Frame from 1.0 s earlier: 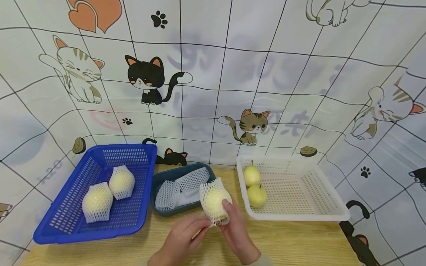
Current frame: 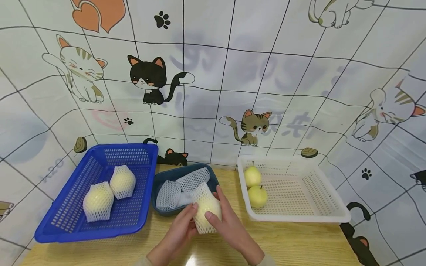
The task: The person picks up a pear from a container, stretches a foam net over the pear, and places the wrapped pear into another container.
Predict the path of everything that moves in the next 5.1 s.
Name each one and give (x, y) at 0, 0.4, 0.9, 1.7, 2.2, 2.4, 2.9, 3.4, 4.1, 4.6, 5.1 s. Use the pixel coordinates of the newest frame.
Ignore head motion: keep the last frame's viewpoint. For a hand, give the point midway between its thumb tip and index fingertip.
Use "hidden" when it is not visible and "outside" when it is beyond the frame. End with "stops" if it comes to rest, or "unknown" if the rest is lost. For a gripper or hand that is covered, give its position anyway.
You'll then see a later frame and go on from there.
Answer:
yellow pear: (208, 211) (197, 208) (196, 202) (203, 207) (203, 209) (199, 208) (149, 181) (122, 189) (127, 206) (123, 208) (120, 210)
white foam net: (207, 208) (197, 205) (196, 203) (204, 207) (204, 209) (200, 208) (150, 180) (125, 188) (129, 205) (125, 206) (121, 208)
left hand: (202, 203) (192, 197) (194, 196) (201, 199) (205, 203) (199, 200) (152, 177) (127, 189) (131, 208) unknown
right hand: (216, 197) (214, 208) (212, 212) (218, 201) (217, 202) (219, 202) (228, 200) (226, 202) (223, 206) (227, 206) (246, 200)

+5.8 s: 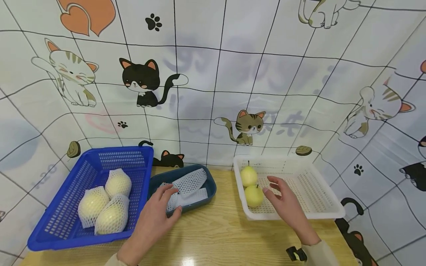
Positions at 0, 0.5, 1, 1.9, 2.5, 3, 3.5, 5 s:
yellow pear: (254, 195) (254, 195) (254, 196) (258, 198) (264, 184) (254, 192) (237, 210) (206, 242)
left hand: (181, 199) (187, 206) (185, 210) (181, 213) (181, 212) (182, 211) (181, 211) (198, 239)
right hand: (268, 183) (263, 181) (259, 188) (259, 198) (264, 184) (254, 192) (239, 206) (208, 227)

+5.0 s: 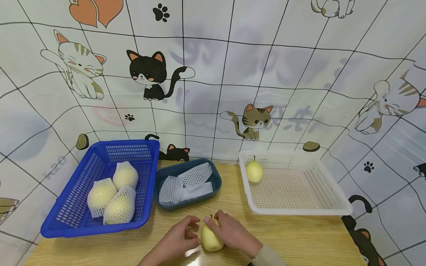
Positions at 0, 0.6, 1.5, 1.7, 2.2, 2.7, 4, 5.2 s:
white foam net: (171, 190) (171, 190) (171, 190) (171, 190) (171, 190) hidden (179, 179) (203, 198)
left hand: (203, 232) (212, 238) (206, 235) (203, 231) (196, 200) (186, 188) (180, 177) (202, 192)
right hand: (213, 221) (223, 228) (218, 239) (218, 237) (227, 226) (228, 225) (225, 213) (209, 205)

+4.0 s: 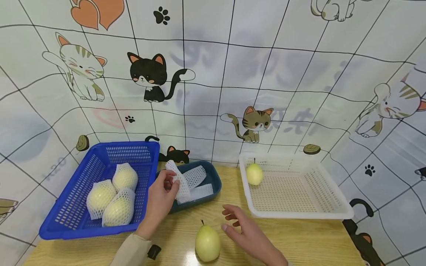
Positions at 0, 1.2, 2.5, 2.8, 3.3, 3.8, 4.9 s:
white foam net: (178, 181) (202, 200) (206, 210) (203, 212) (206, 209) (206, 216) (212, 210)
left hand: (180, 179) (201, 194) (200, 203) (198, 197) (196, 200) (194, 197) (199, 210)
right hand: (225, 216) (208, 208) (220, 205) (220, 204) (226, 200) (221, 205) (228, 204)

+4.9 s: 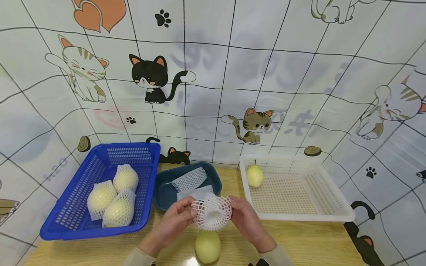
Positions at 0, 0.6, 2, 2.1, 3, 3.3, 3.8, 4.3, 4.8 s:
yellow pear: (208, 246) (208, 246) (208, 246) (208, 246) (207, 241) (207, 239) (205, 239) stops
white foam net: (212, 211) (205, 212) (203, 223) (203, 223) (206, 220) (206, 224) (207, 225) (208, 223) (208, 221)
left hand: (200, 211) (196, 221) (202, 239) (206, 243) (204, 243) (203, 245) (205, 242) (206, 239) (211, 239)
right hand: (228, 206) (221, 220) (218, 227) (219, 229) (217, 243) (217, 241) stops

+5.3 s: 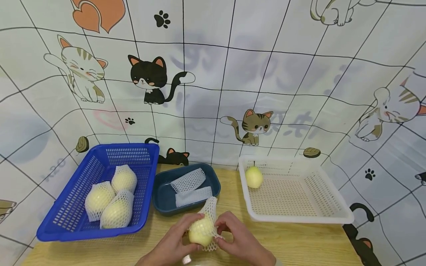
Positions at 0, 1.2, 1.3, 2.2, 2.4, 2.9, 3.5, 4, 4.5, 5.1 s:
yellow pear: (202, 230) (204, 218) (206, 218) (215, 216) (214, 215) (214, 211) (211, 215) (206, 210) (196, 211) (139, 166)
white foam net: (207, 220) (208, 214) (209, 215) (216, 215) (215, 214) (214, 211) (211, 214) (206, 210) (197, 210) (141, 164)
left hand: (206, 231) (206, 224) (208, 224) (205, 218) (205, 218) (206, 227) (198, 208) (198, 206) (197, 205) (143, 165)
right hand: (217, 233) (221, 207) (219, 207) (223, 208) (222, 208) (221, 204) (217, 207) (214, 209) (218, 206) (226, 210)

